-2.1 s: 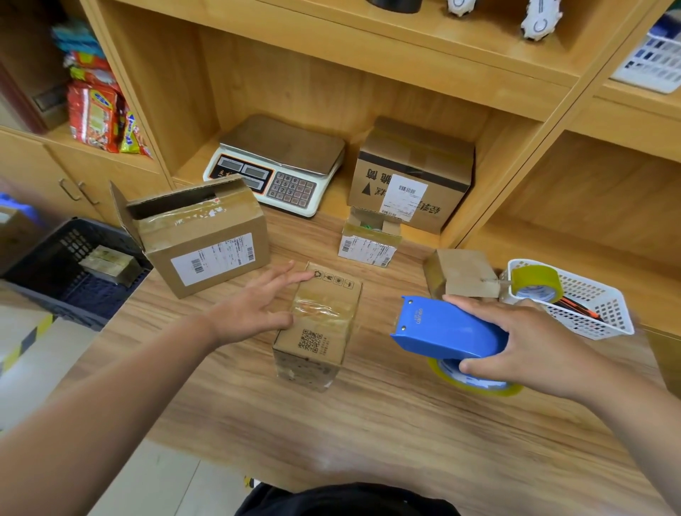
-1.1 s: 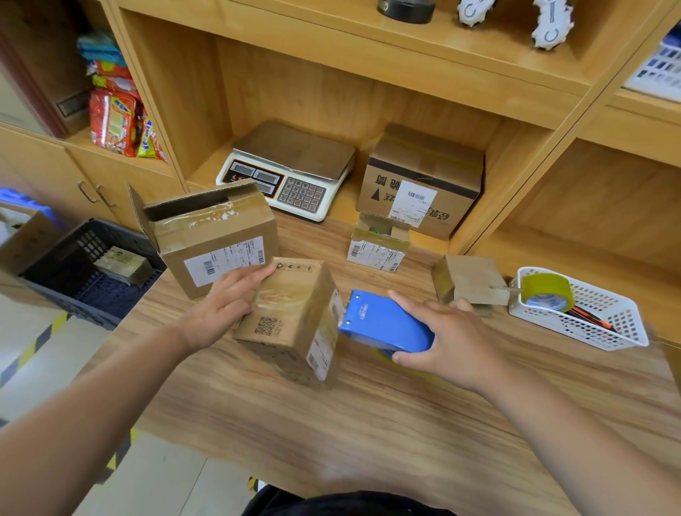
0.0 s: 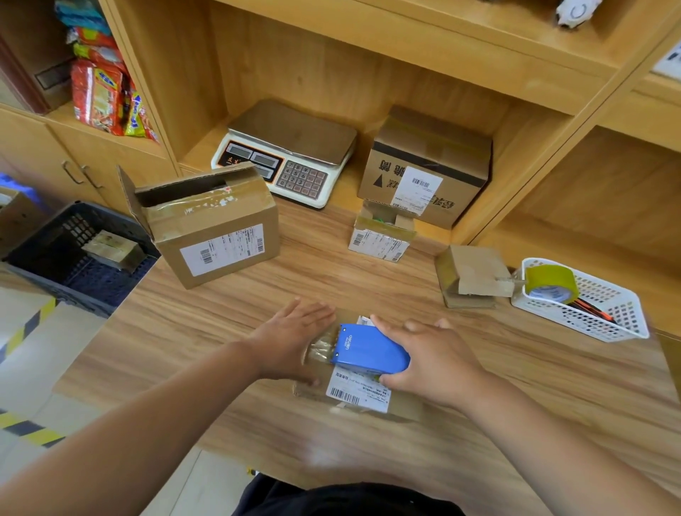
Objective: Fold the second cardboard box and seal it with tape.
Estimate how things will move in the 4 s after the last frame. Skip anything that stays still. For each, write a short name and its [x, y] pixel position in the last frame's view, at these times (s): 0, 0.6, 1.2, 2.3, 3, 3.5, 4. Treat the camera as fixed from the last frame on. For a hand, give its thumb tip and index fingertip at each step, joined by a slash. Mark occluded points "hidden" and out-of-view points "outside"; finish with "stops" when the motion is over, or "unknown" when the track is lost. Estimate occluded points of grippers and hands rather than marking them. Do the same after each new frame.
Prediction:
small taped cardboard box with label and QR code: [351, 375] [358, 376] [367, 366] [375, 362] [379, 361] [349, 344] [352, 344]
blue tape dispenser: [371, 350] [377, 341] [450, 359] [480, 378] [472, 384] [449, 364] [434, 348]
left hand: [321, 380]/[337, 306] [322, 379]/[334, 311] [328, 381]/[340, 309] [332, 380]/[341, 306] [361, 338]/[338, 301] [305, 321]/[299, 294] [321, 308]/[320, 284]
right hand: [375, 367]/[369, 304] [381, 362]/[360, 297] [454, 379]/[433, 321] [484, 393]/[468, 340] [476, 402]/[465, 347] [456, 396]/[445, 326] [435, 386]/[433, 315]

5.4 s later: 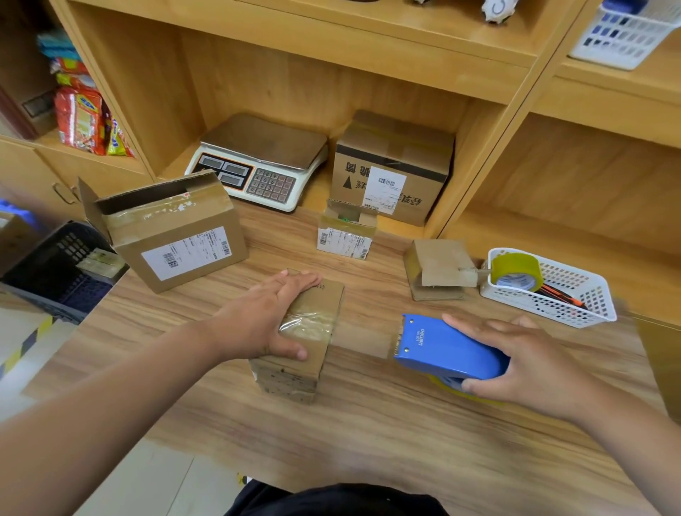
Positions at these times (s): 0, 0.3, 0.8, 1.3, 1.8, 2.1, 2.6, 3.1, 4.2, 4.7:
small taped cardboard box with label and QR code: [303, 338] [303, 355] [289, 333] [285, 333] [294, 333] [289, 335] [292, 340] [293, 338] [309, 348] [310, 349]
blue tape dispenser: [451, 351] [446, 350] [440, 351] [406, 351] [397, 355] [434, 370] [464, 361] stops
left hand: [313, 356]/[320, 269] [345, 314]/[336, 270] [365, 314]/[363, 320] [363, 319]/[364, 324] [353, 324]/[362, 322] [341, 339]/[349, 341] [348, 312]/[360, 320] [353, 314]/[361, 318] [327, 303]/[318, 259] [326, 302]/[319, 260]
right hand: [457, 388]/[438, 312] [450, 380]/[437, 311] [438, 370]/[430, 309] [404, 360]/[392, 302] [397, 363]/[389, 310] [428, 381]/[428, 330] [461, 380]/[453, 341] [380, 315]/[379, 337] [344, 322]/[342, 336] [338, 335]/[344, 311]

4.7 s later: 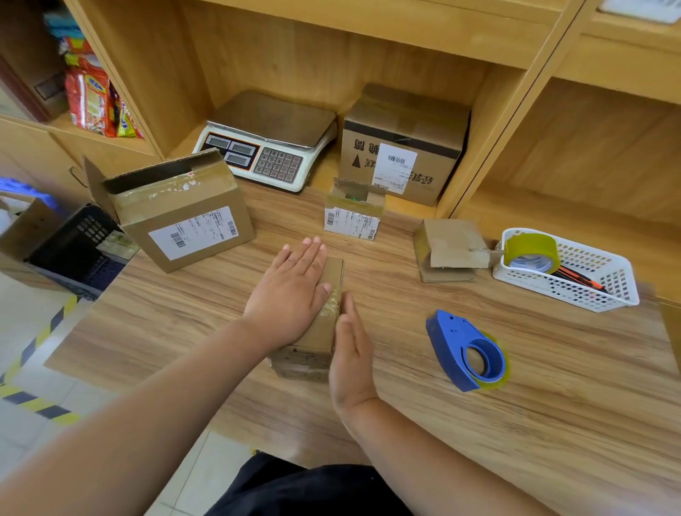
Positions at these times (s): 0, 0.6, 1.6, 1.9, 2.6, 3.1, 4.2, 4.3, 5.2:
small taped cardboard box with label and QR code: [312, 328] [311, 329] [318, 307] [319, 306] [319, 306] [321, 307] [330, 309] [329, 312] [335, 312]
left hand: [328, 281]/[322, 239] [329, 286]/[346, 243] [326, 282]/[313, 255] [310, 255]/[312, 263] [296, 255]/[314, 258] [315, 260]/[319, 261] [294, 309]/[265, 304] [308, 316]/[272, 310] [320, 315]/[284, 292]
right hand: [341, 314]/[347, 290] [331, 293]/[364, 248] [311, 292]/[328, 254] [313, 263]/[340, 264] [304, 290]/[335, 267] [318, 264]/[337, 265] [363, 299]/[381, 317] [368, 306]/[382, 328] [345, 339]/[373, 327]

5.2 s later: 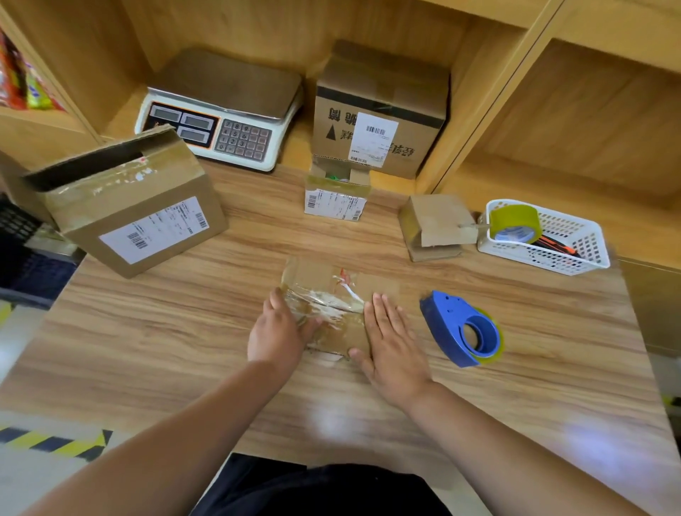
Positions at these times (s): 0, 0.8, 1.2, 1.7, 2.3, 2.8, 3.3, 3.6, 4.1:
small taped cardboard box with label and QR code: [335, 309] [322, 321] [311, 321] [321, 318] stops
left hand: [321, 314]/[276, 291] [314, 290]/[292, 241] [314, 336]/[304, 249] [325, 319]/[316, 241] [330, 264]/[318, 255] [321, 252]/[316, 258] [321, 252]/[316, 255] [320, 252]/[316, 256] [330, 285]/[320, 253]
right hand: [351, 337]/[374, 317] [331, 354]/[369, 292] [306, 355]/[359, 276] [316, 333]/[337, 247] [320, 275]/[334, 258] [319, 273]/[332, 256] [324, 253]/[335, 261] [320, 292]/[334, 246] [343, 261]/[339, 257]

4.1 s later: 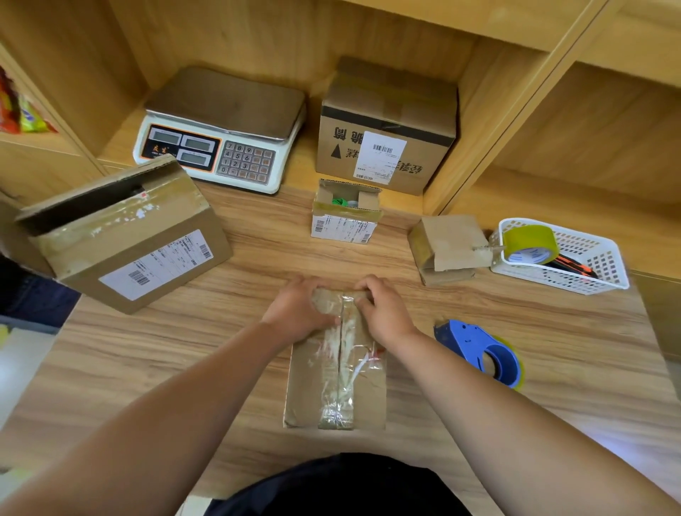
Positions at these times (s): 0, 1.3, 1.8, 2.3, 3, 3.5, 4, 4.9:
small taped cardboard box with label and QR code: [338, 360] [342, 348] [344, 348] [346, 350] [343, 352] [342, 356] [361, 356] [343, 348]
left hand: [344, 323]/[332, 286] [351, 344]/[348, 278] [353, 311]/[350, 291] [331, 285]/[348, 299] [345, 289]/[338, 305] [344, 300]/[318, 290] [337, 354]/[344, 296] [336, 415]/[327, 384]
right hand: [356, 295]/[351, 290] [342, 356]/[354, 284] [354, 305]/[361, 303] [336, 298]/[375, 308] [363, 299]/[362, 308] [383, 299]/[382, 326] [388, 362]/[398, 333] [358, 393]/[346, 361]

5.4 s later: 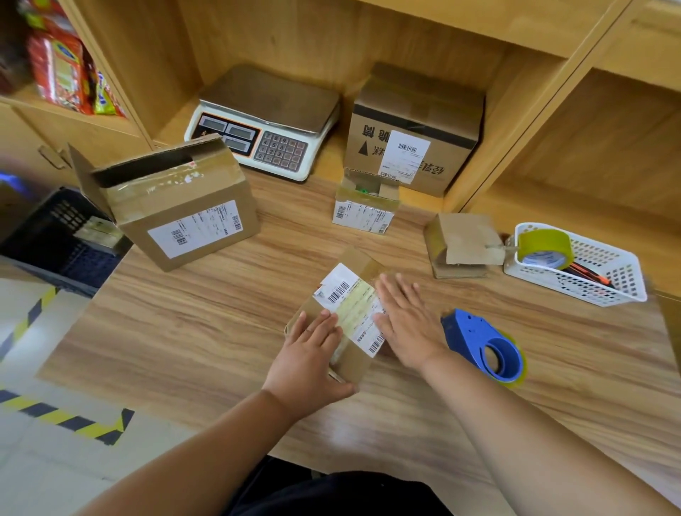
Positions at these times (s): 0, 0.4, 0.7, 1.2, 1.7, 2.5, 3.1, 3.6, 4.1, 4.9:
small taped cardboard box with label and QR code: [349, 312] [345, 312] [342, 310] [344, 312] [343, 313] [336, 295] [349, 287] [342, 291] [344, 296] [350, 284]
left hand: [357, 392]/[333, 346] [320, 370]/[320, 323] [344, 360]/[335, 315] [351, 356]/[333, 310] [332, 371]/[311, 317] [330, 355]/[300, 307] [327, 303]/[336, 273] [322, 309]/[335, 282] [326, 304]/[335, 285] [322, 298]/[331, 286]
right hand: [375, 307]/[379, 274] [367, 338]/[396, 312] [360, 335]/[358, 307] [362, 336]/[355, 307] [358, 332]/[378, 289] [372, 281]/[388, 243] [357, 308]/[341, 278] [344, 270]/[367, 243] [343, 258]/[363, 260] [380, 254]/[372, 268]

